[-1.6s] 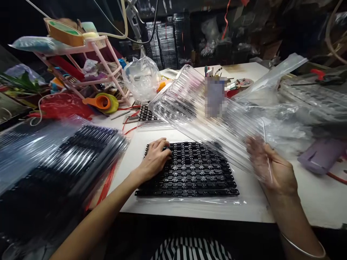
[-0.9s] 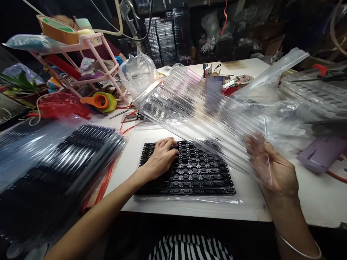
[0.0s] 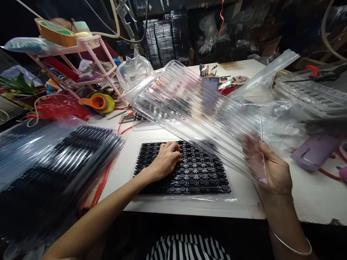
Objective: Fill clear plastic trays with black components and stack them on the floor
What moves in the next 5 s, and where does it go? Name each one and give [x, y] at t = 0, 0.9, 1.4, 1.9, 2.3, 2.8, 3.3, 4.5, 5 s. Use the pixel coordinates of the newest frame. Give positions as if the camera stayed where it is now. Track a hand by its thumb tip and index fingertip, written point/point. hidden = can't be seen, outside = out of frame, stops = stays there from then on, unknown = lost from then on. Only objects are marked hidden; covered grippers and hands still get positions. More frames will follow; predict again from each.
clear ribbed plastic tray: [202, 119] [204, 116] [207, 121] [199, 135] [176, 118] [154, 125] [205, 82] [178, 171] [182, 168]
left hand: [171, 159]/[171, 162] [152, 140]/[157, 141] [153, 145]/[156, 146] [113, 116]/[144, 130] [105, 144]/[112, 140] [104, 161]/[106, 154] [118, 172]/[131, 152] [118, 184]/[126, 176] [121, 163]/[123, 153]
right hand: [250, 145]/[244, 135] [253, 146]/[246, 134] [250, 145]/[244, 134] [248, 147]/[248, 132] [235, 150]/[227, 135] [232, 163]/[226, 139] [244, 143]/[240, 137] [224, 192]/[222, 170] [227, 164]/[222, 155]

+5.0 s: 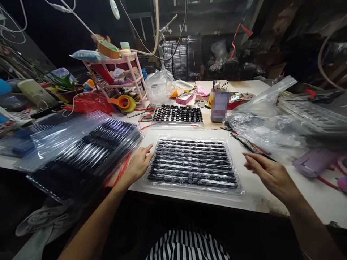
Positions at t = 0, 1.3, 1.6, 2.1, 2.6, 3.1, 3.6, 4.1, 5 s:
clear ribbed plastic tray: [192, 163] [191, 165] [190, 165] [190, 165] [188, 164] [191, 163] [190, 165] [188, 163] [187, 173]
clear ribbed plastic tray: [192, 166] [192, 166] [192, 166] [192, 166] [192, 166] [192, 166] [192, 166] [192, 166] [188, 176]
rows of black components: [192, 163] [192, 163] [192, 163] [192, 163] [192, 163] [192, 163] [192, 163] [192, 163] [188, 173]
left hand: [143, 152]/[143, 145] [148, 150]/[148, 148] [166, 153]/[163, 143] [154, 147]/[153, 141] [147, 152]/[149, 145] [173, 157]/[171, 144] [174, 156]/[171, 143] [177, 156]/[170, 143] [138, 177]/[144, 165]
right hand: [235, 159]/[229, 155] [208, 153]/[204, 148] [209, 150]/[203, 146] [212, 151]/[208, 148] [197, 161]/[194, 150] [187, 166]/[187, 149] [186, 145]/[183, 148] [183, 167]/[183, 148] [223, 176]/[210, 163]

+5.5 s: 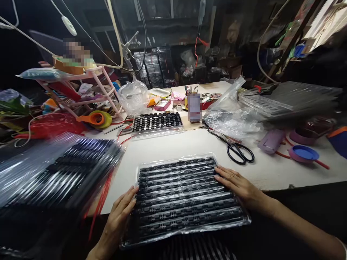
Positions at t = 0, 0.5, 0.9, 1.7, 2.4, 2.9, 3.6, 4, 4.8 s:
clear ribbed plastic tray: [182, 198] [175, 158] [176, 169] [176, 169] [172, 168] stops
clear ribbed plastic tray: [182, 200] [174, 155] [176, 167] [176, 165] [119, 126] [119, 123] [121, 126] [131, 129] [114, 130]
rows of black components: [182, 198] [174, 156] [176, 167] [176, 166] [172, 166] stops
right hand: [219, 187]/[206, 177] [193, 137]/[198, 145] [190, 149]/[193, 145] [197, 162]/[196, 153] [170, 185]/[170, 185] [170, 185]/[169, 186] [158, 211]/[158, 174] [152, 215]/[153, 177] [192, 188]/[194, 161]

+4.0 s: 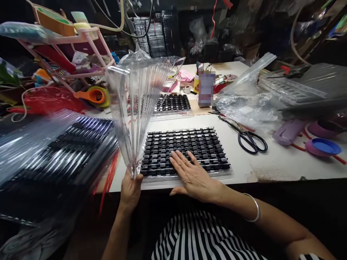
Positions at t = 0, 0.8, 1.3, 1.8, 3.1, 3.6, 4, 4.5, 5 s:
clear ribbed plastic tray: [138, 108] [119, 108] [121, 107] [163, 118] [182, 154] [183, 154] [184, 153] stops
left hand: [131, 173]/[126, 155] [130, 172]/[125, 154] [130, 172]/[125, 154] [138, 177]/[128, 156] [139, 145]/[138, 138] [140, 146]/[140, 137] [139, 146]/[141, 139] [169, 145]/[161, 133] [176, 144]/[169, 132]
right hand: [161, 197]/[161, 161] [201, 174]/[206, 147] [206, 172]/[211, 148] [213, 161]/[208, 139] [209, 133]/[208, 128] [209, 133]/[207, 127] [205, 136]/[202, 129] [194, 136]/[193, 127] [198, 131]/[195, 128]

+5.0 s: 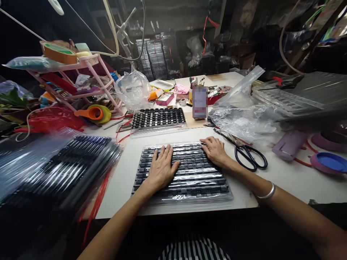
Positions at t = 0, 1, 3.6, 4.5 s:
clear ribbed plastic tray: [181, 173] [181, 173] outside outside
clear ribbed plastic tray: [181, 170] [181, 171] outside outside
rows of black components: [181, 171] [181, 171] outside outside
left hand: [169, 162]/[162, 148] [173, 161]/[162, 148] [266, 252]/[239, 218] [275, 237]/[250, 212]
right hand: [193, 146]/[190, 142] [162, 145]/[162, 141] [343, 247]/[320, 238] outside

